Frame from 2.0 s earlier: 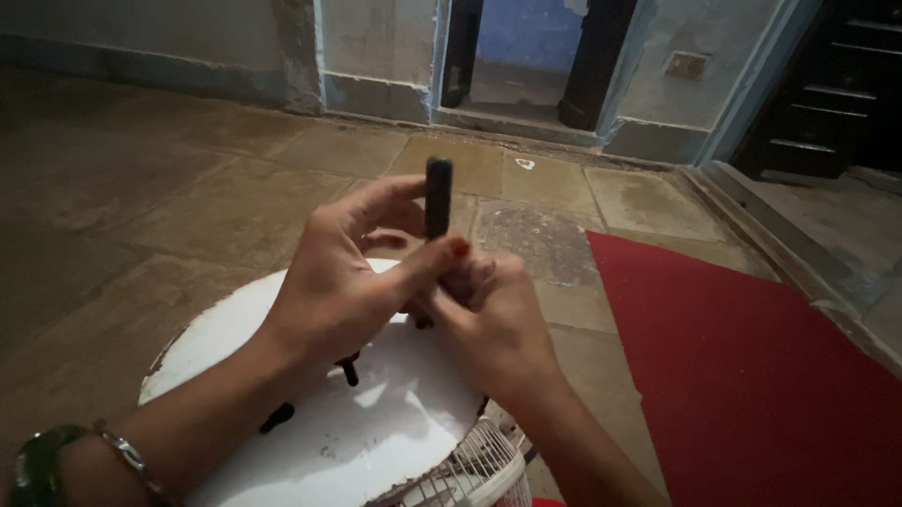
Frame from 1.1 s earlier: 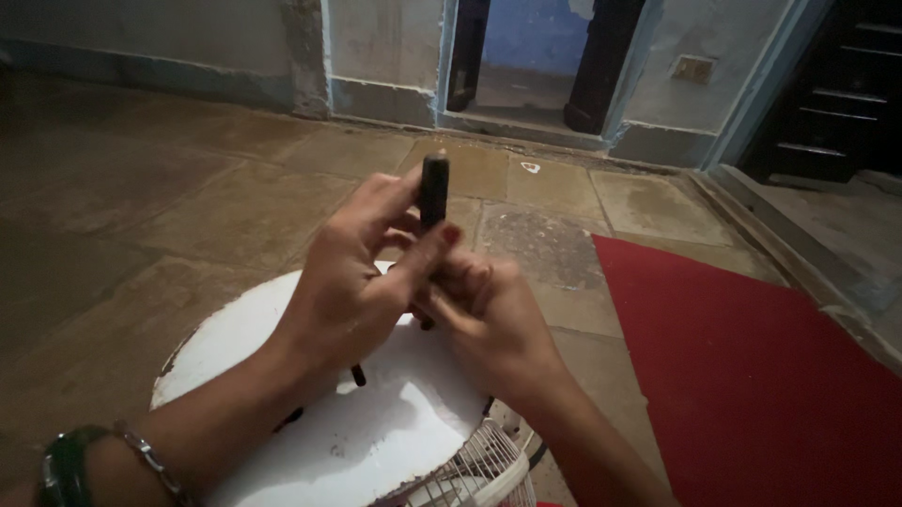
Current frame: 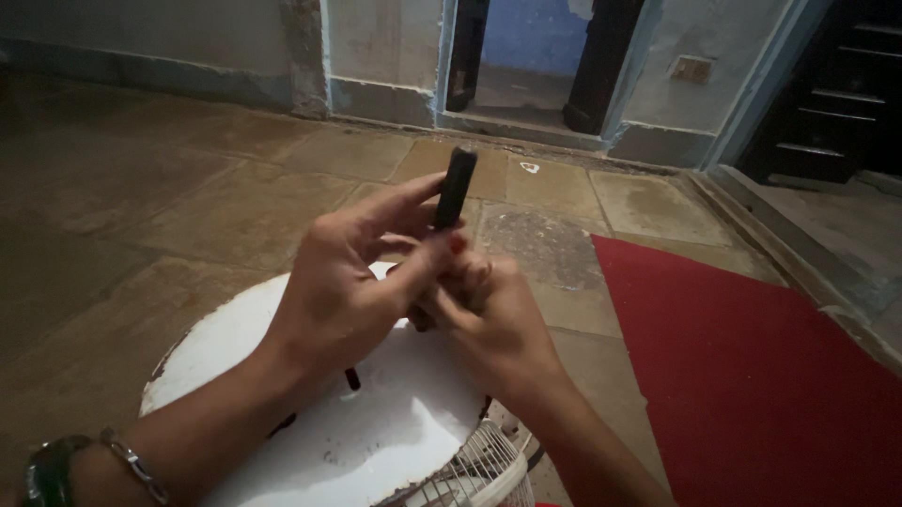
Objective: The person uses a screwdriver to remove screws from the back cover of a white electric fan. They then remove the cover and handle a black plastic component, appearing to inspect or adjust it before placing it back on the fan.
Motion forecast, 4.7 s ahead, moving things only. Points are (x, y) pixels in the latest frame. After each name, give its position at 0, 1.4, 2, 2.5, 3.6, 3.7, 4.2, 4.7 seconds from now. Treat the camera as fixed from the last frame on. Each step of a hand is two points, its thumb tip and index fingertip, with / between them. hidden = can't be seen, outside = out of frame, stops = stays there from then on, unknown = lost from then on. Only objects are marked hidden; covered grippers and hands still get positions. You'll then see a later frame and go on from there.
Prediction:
black-handled screwdriver: (445, 223) (433, 221) (432, 223) (442, 219) (430, 217) (432, 214) (426, 220) (425, 216)
left hand: (448, 246)/(455, 175) (448, 239)/(445, 204) (450, 247)/(438, 201) (441, 231)/(446, 199) (434, 226)/(434, 195) (430, 221)/(439, 192) (443, 237)/(428, 194) (432, 229)/(428, 196)
right hand: (420, 283)/(412, 306) (411, 289)/(402, 287) (416, 299)/(416, 286) (410, 292)/(410, 272) (410, 288)/(403, 263) stops

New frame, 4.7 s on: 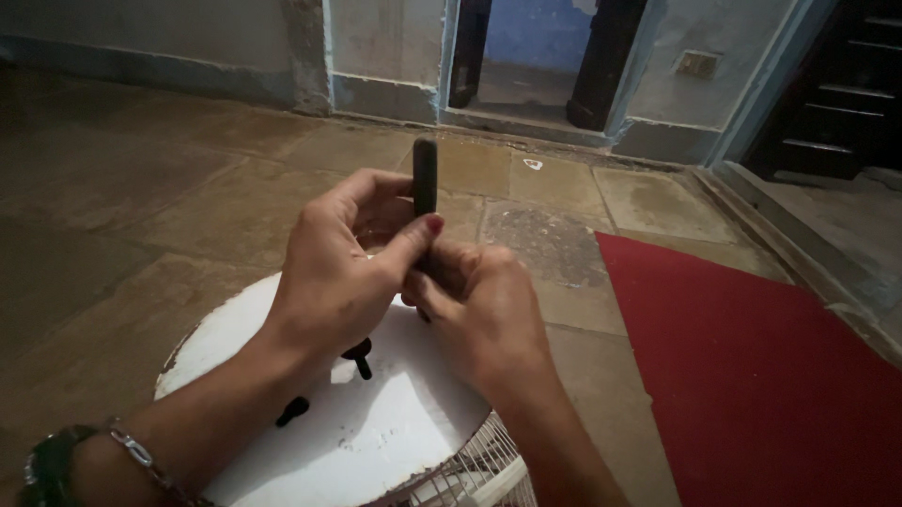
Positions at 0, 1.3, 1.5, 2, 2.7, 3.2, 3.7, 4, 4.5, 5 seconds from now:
left hand: (433, 224)/(429, 191) (446, 236)/(438, 197) (432, 231)/(429, 187) (425, 225)/(431, 196) (420, 232)/(422, 192) (433, 227)/(429, 178) (423, 234)/(403, 188) (435, 228)/(415, 178) (424, 231)/(409, 180) (435, 243)/(433, 199)
right hand: (408, 278)/(400, 261) (408, 281)/(406, 278) (406, 281)/(395, 262) (404, 281)/(396, 265) (401, 281)/(393, 269) (403, 281)/(397, 278) (398, 274)/(387, 266) (398, 278)/(388, 266) (399, 279)/(388, 269) (405, 277)/(399, 271)

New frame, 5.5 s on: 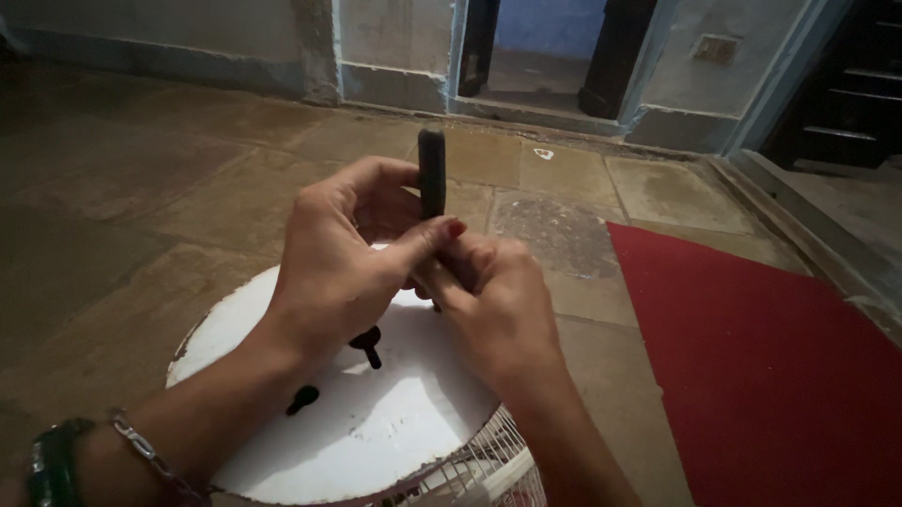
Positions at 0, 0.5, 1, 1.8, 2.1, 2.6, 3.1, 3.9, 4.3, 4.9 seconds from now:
left hand: (451, 225)/(442, 188) (451, 227)/(442, 193) (451, 224)/(445, 191) (444, 222)/(451, 180) (452, 227)/(451, 186) (449, 223)/(455, 173) (438, 219)/(447, 168) (439, 214)/(445, 163) (433, 215)/(443, 181) (436, 219)/(444, 180)
right hand: (420, 259)/(413, 261) (427, 256)/(413, 254) (425, 259)/(415, 254) (427, 267)/(409, 260) (423, 280)/(411, 270) (422, 268)/(412, 261) (428, 264)/(408, 248) stops

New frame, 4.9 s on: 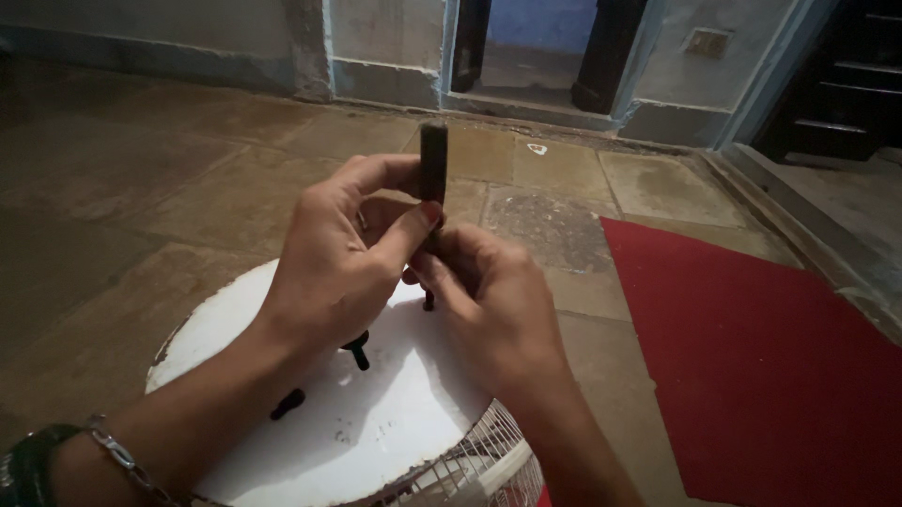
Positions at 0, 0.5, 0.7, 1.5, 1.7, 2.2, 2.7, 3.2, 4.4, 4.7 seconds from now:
black-handled screwdriver: (433, 199) (415, 195) (420, 191) (434, 206) (444, 210) (438, 204) (424, 210) (428, 216) (411, 209) (412, 213)
left hand: (426, 216)/(434, 176) (420, 206)/(431, 180) (424, 211)/(429, 172) (434, 231)/(455, 166) (435, 232)/(464, 168) (444, 224)/(455, 171) (447, 236)/(443, 203) (441, 245)/(446, 189) (427, 234)/(427, 173) (428, 231)/(433, 181)
right hand: (423, 259)/(412, 252) (421, 265)/(412, 250) (420, 271)/(410, 256) (419, 275)/(422, 261) (427, 277)/(434, 269) (419, 276)/(430, 262) (426, 294)/(406, 266) (429, 289)/(419, 261) (421, 278)/(403, 273) (420, 287)/(399, 277)

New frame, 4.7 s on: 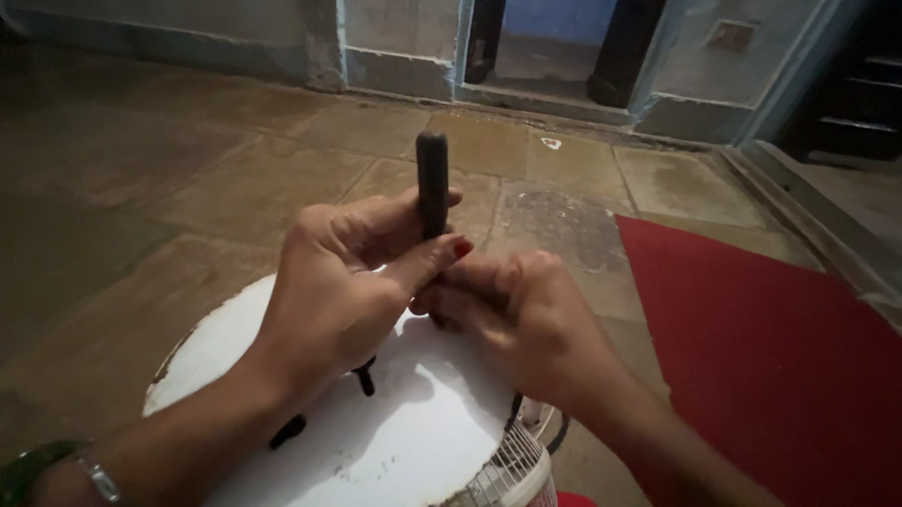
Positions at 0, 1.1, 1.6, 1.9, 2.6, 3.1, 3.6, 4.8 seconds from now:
black-handled screwdriver: (434, 225) (431, 219) (445, 222) (452, 232) (455, 216) (450, 215) (528, 215) (483, 210)
left hand: (453, 247)/(458, 193) (462, 237)/(460, 199) (467, 247)/(473, 206) (475, 258)/(482, 208) (457, 242)/(475, 184) (448, 245)/(459, 216) (437, 304)/(440, 263) (451, 261)/(442, 198)
right hand: (441, 303)/(418, 291) (437, 295)/(430, 274) (453, 284)/(422, 272) (461, 299)/(435, 289) (453, 289)/(433, 277) (451, 278)/(438, 260) (479, 256)/(476, 251) (461, 255)/(448, 252)

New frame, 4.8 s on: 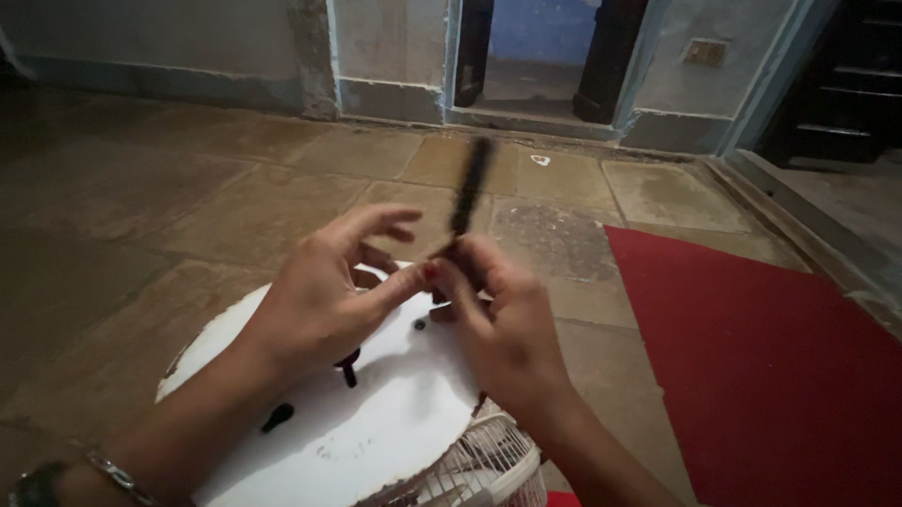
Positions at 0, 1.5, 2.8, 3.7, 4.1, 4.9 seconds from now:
black-handled screwdriver: (458, 228) (383, 248) (393, 250) (390, 246) (390, 246) (399, 246)
left hand: (430, 274)/(422, 218) (383, 265)/(388, 248) (399, 258)/(399, 253) (395, 257)/(393, 252) (400, 254)/(392, 253) (403, 254)/(393, 259)
right hand: (439, 269)/(429, 266) (415, 331)/(419, 314) (429, 325)/(414, 304) (427, 308)/(416, 314) (422, 314)/(410, 315) (582, 322)/(577, 316)

